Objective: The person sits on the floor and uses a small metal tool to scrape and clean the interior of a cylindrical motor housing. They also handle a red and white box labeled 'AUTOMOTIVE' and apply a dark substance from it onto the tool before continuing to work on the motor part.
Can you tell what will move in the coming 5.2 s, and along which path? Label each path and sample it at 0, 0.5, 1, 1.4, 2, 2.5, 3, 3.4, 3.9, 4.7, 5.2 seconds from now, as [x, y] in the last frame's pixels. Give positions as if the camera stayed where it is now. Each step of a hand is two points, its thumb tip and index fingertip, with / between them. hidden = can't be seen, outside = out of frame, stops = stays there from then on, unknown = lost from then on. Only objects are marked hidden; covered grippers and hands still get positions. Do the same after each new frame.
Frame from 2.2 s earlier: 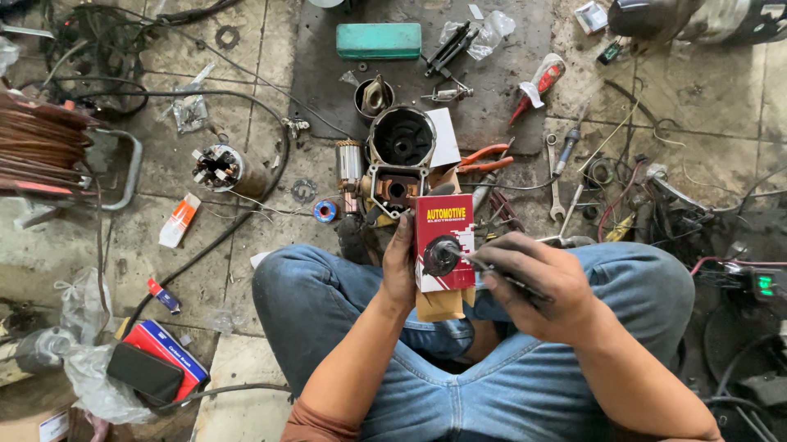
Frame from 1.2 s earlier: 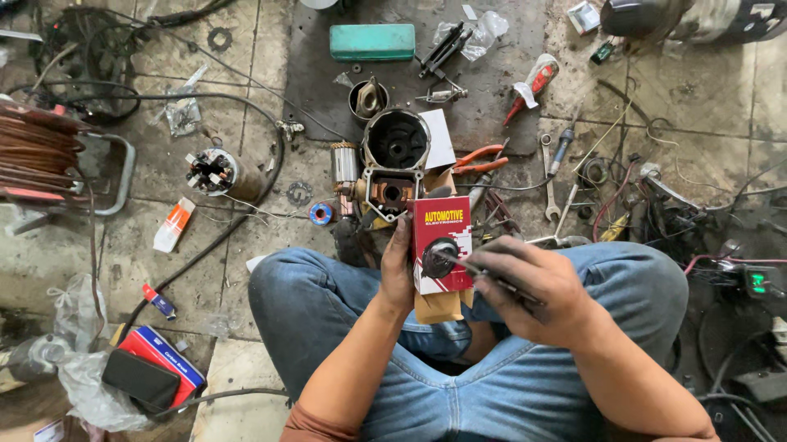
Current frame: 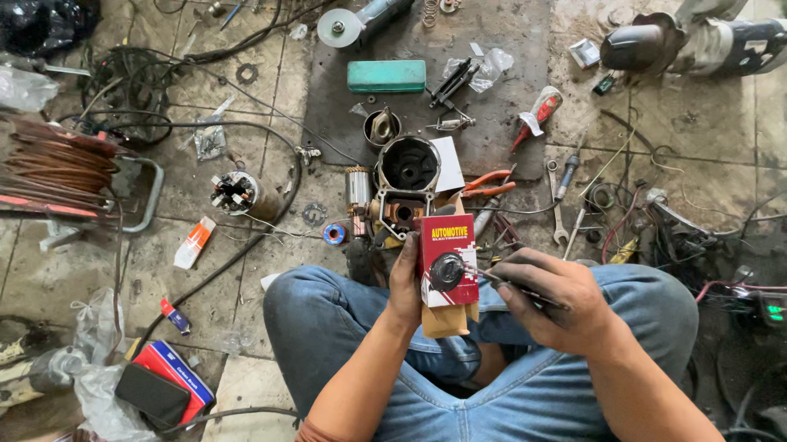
small metal scissors: [509, 285] [490, 303] [508, 284] [493, 282] [501, 281] [488, 301] [496, 279] [490, 295] [503, 277] [490, 294] [504, 276]
right hand: [499, 287]/[491, 269] [490, 309]/[478, 285] [497, 289]/[489, 271] [493, 290]/[487, 268] [493, 285]/[487, 268] [487, 307]/[476, 286] [496, 284]/[488, 265] [491, 300]/[477, 278] [495, 282]/[489, 264] [489, 301]/[475, 278] [500, 279]/[491, 260]

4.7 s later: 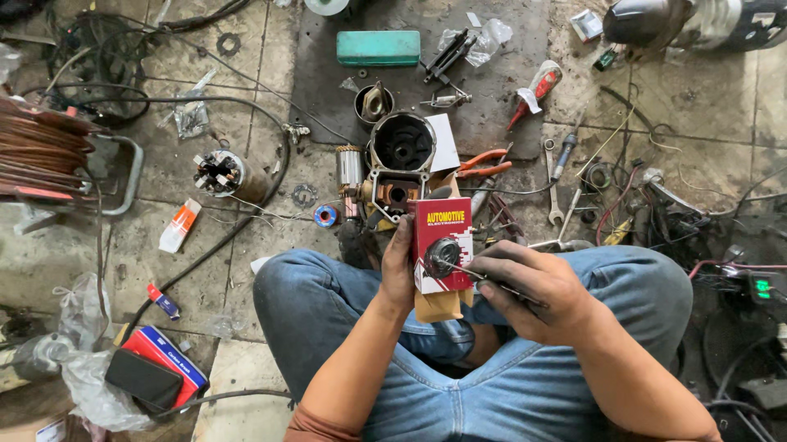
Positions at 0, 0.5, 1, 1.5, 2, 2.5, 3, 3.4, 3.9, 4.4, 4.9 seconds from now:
red and white AUTOMOTIVE box: [444, 248] [447, 248] [442, 247] [445, 247] [429, 241] [429, 242] [426, 235] [397, 235] [281, 317] [287, 317] [287, 317]
small metal scissors: [489, 281] [504, 262] [495, 277] [498, 266] [487, 270] [467, 258] [464, 265] [474, 272] [475, 231] [462, 217] [468, 214]
left hand: [401, 217]/[442, 196] [404, 217]/[445, 196] [400, 218]/[441, 199] [402, 217]/[443, 195] [384, 214]/[426, 189] [387, 210]/[432, 193] [380, 210]/[419, 194] [347, 218]/[384, 192] [291, 349]/[245, 324] [206, 379]/[136, 318] [368, 123]/[357, 68]
right hand: [488, 288]/[475, 265] [500, 265]/[491, 245] [491, 285]/[482, 263] [494, 271]/[488, 249] [480, 283]/[475, 256] [468, 266]/[459, 247] [461, 276]/[452, 256] [500, 277]/[475, 269] [496, 233]/[476, 238] [479, 216]/[462, 214] [482, 216]/[467, 217]

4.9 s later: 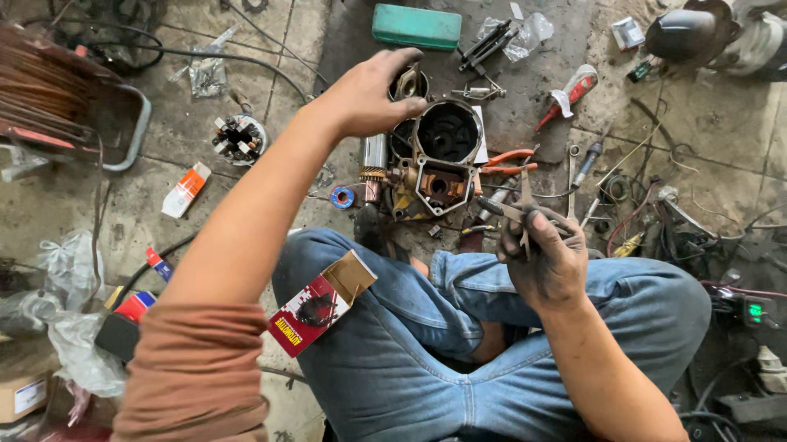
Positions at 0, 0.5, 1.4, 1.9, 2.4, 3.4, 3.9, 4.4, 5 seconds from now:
small metal scissors: [524, 216] [532, 208] [516, 245] [503, 286] [490, 285] [487, 294] [491, 306] [496, 292] [495, 291]
cylindrical metal motor housing: [444, 155] [436, 157] [430, 185] [431, 205] [431, 209] [434, 216] [437, 224] [443, 225] [447, 225]
left hand: [427, 108]/[421, 47] [447, 114]/[443, 104] [406, 145]/[403, 125] [406, 167]/[404, 144] [404, 172]/[401, 148] [409, 183]/[404, 153] [413, 197]/[410, 162] [417, 202]/[416, 166] [417, 203]/[419, 165]
right hand: [541, 220]/[521, 219] [549, 213]/[530, 204] [529, 251]/[511, 243] [509, 294]/[496, 284] [494, 291]/[484, 280] [485, 298]/[487, 284] [485, 308]/[482, 292] [494, 295]/[493, 282] [493, 296]/[490, 281]

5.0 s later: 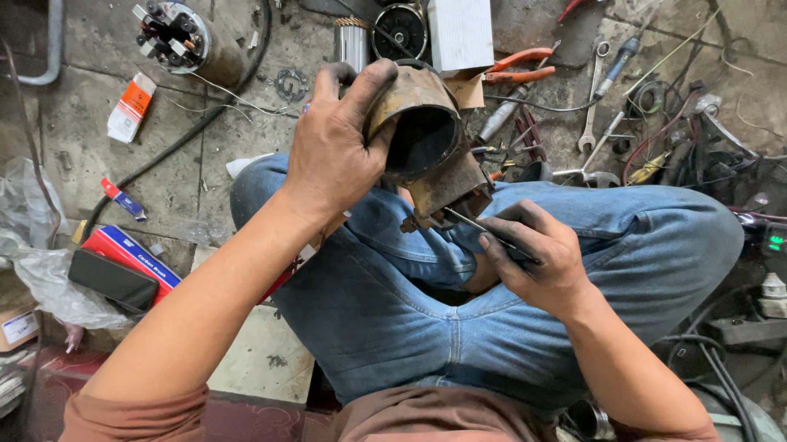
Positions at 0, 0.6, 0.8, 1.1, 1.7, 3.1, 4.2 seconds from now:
small metal scissors: [488, 232] [487, 230] [490, 234] [491, 228] [491, 231] [498, 227] [503, 223]
right hand: [485, 238]/[482, 221] [486, 237]/[484, 219] [486, 241]/[482, 220] [486, 238]/[482, 217] [487, 239]/[489, 220] [493, 234]/[494, 216] [499, 228]/[502, 214]

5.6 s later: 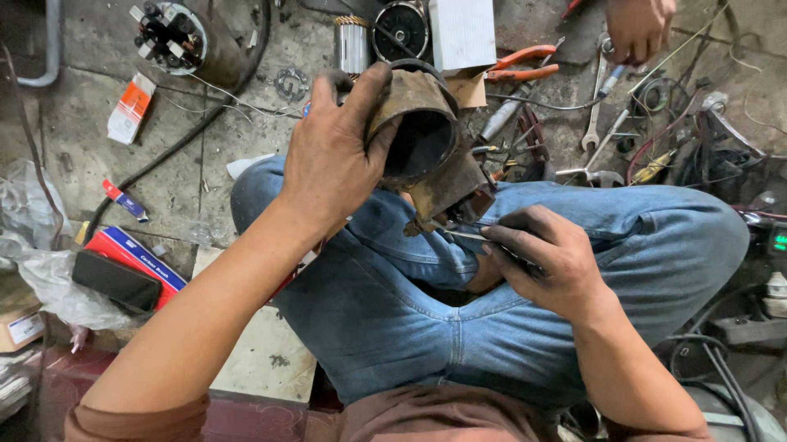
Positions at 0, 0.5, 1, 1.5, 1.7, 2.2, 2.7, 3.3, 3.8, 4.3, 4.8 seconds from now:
cylindrical metal motor housing: [429, 152] [427, 154] [426, 154] [428, 153] [427, 152] [426, 149] [434, 142] [438, 135] [435, 137] [435, 135] [435, 125]
left hand: [391, 123]/[385, 64] [394, 121]/[383, 65] [390, 123]/[381, 65] [393, 122]/[385, 67] [395, 122]/[385, 64] [386, 117]/[379, 66] [387, 115]/[380, 68] [382, 117]/[380, 66] [388, 114]/[383, 62] [388, 110]/[380, 64] [385, 96]/[382, 48]
right hand: [492, 250]/[491, 229] [491, 241]/[492, 219] [492, 238]/[494, 220] [490, 238]/[491, 218] [492, 236]/[494, 217] [496, 262]/[479, 228] [487, 259]/[485, 231] [482, 240]/[495, 219] [488, 242]/[490, 213] [486, 255]/[484, 227] [499, 261]/[485, 237]

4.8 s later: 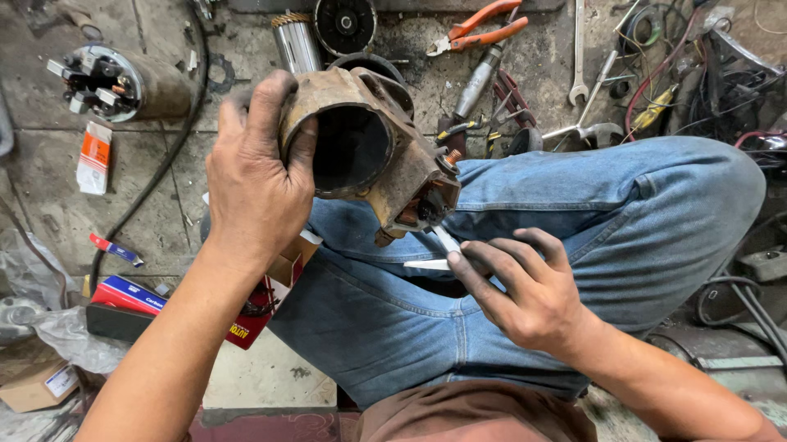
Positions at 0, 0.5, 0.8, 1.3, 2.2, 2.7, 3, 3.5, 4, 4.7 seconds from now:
red and white AUTOMOTIVE box: [269, 293] [269, 293] [269, 293] [269, 293] [263, 298] [304, 315] [319, 316] [330, 307] [326, 299] [180, 247]
small metal scissors: [457, 258] [444, 232] [431, 216] [491, 224] [341, 299] [373, 295] [379, 295] [392, 299] [393, 312] [474, 214]
cylindrical metal motor housing: [369, 151] [341, 130] [328, 109] [318, 96] [303, 110] stops
left hand: [313, 124]/[292, 74] [278, 75]/[268, 40] [265, 54]/[258, 26] [248, 54]/[243, 35] [277, 336]/[201, 319] [321, 358]/[239, 345] [338, 361]/[253, 333] [346, 351]/[278, 310] [341, 348]/[281, 296] [201, 243]/[129, 265]
right hand: [475, 274]/[454, 254] [475, 255]/[442, 228] [452, 239]/[426, 213] [491, 234]/[495, 210] [349, 307]/[344, 291] [374, 302]/[384, 295] [385, 303]/[393, 298] [393, 307]/[399, 295] [404, 321]/[409, 315] [491, 207]/[485, 184]

